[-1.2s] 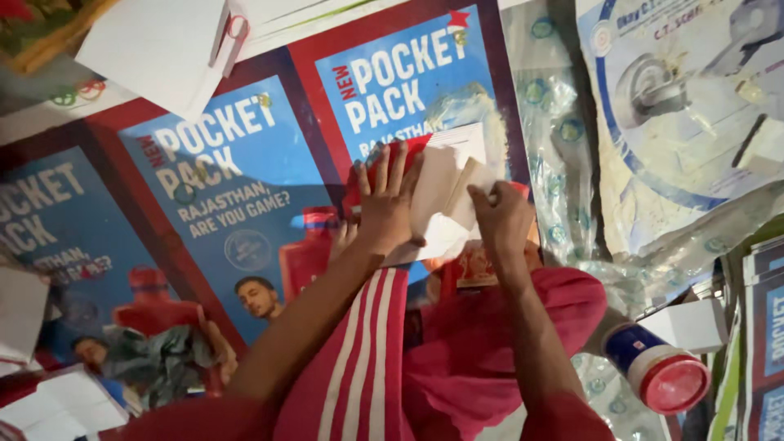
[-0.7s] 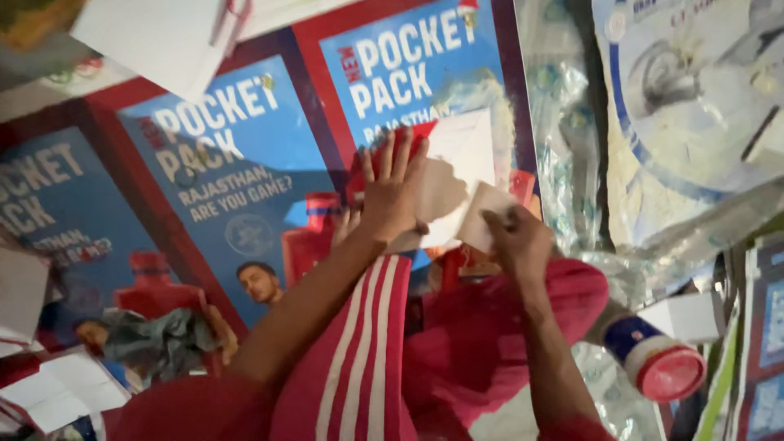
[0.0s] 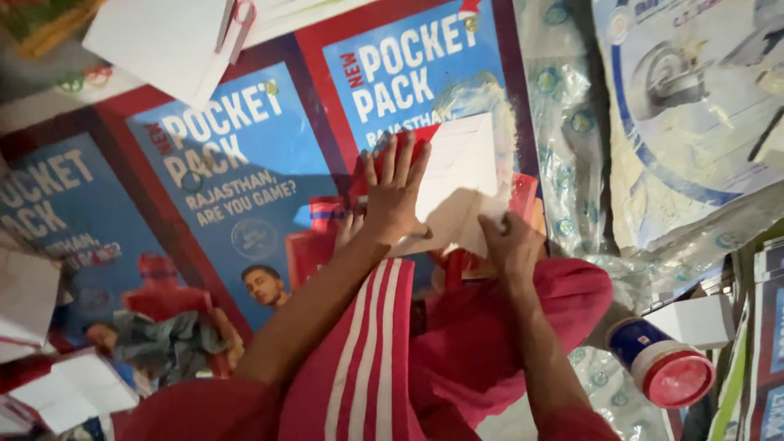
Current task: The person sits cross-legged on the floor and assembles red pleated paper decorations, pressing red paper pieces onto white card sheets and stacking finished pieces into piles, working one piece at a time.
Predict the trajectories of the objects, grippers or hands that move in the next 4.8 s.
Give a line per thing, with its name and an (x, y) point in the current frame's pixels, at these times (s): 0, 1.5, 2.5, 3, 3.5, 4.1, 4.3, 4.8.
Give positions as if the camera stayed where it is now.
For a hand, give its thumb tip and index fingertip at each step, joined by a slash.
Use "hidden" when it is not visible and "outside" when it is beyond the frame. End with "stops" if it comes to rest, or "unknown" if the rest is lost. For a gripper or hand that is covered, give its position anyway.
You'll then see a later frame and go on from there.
small beige glue-spreader card: (481, 222) (492, 204) (462, 232) (473, 202) (499, 156) (507, 160) (494, 162) (493, 172)
left hand: (429, 234)/(424, 147) (428, 237)/(422, 147) (429, 233)/(422, 147) (422, 201)/(424, 144) (424, 240)/(424, 146) (425, 227)/(421, 148) (421, 215)/(424, 140) (426, 221)/(424, 140)
right hand: (483, 217)/(502, 226) (501, 200)/(516, 201) (463, 227)/(480, 236) (463, 198)/(481, 206) (507, 154)/(520, 153) (507, 160)/(522, 160) (500, 153)/(516, 154) (489, 165)/(505, 172)

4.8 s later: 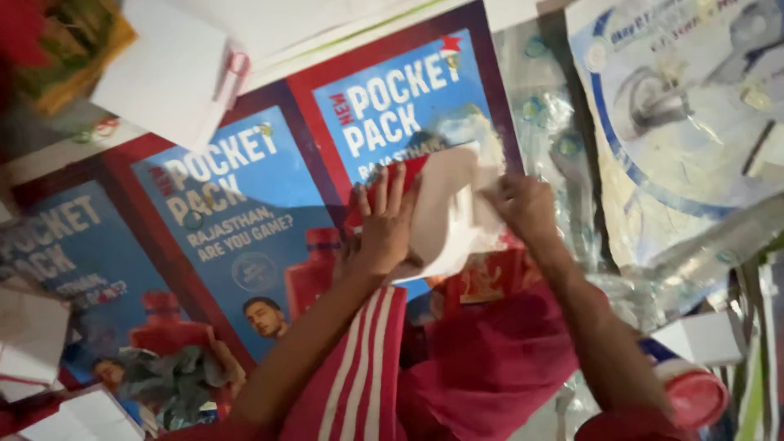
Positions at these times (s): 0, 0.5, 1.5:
small beige glue-spreader card: (488, 197) (706, 177) (672, 228)
left hand: (423, 248)/(417, 171) (423, 270)/(408, 181) (419, 240)/(398, 177)
right hand: (483, 191)/(499, 197) (720, 174)/(711, 185) (684, 230)/(688, 238)

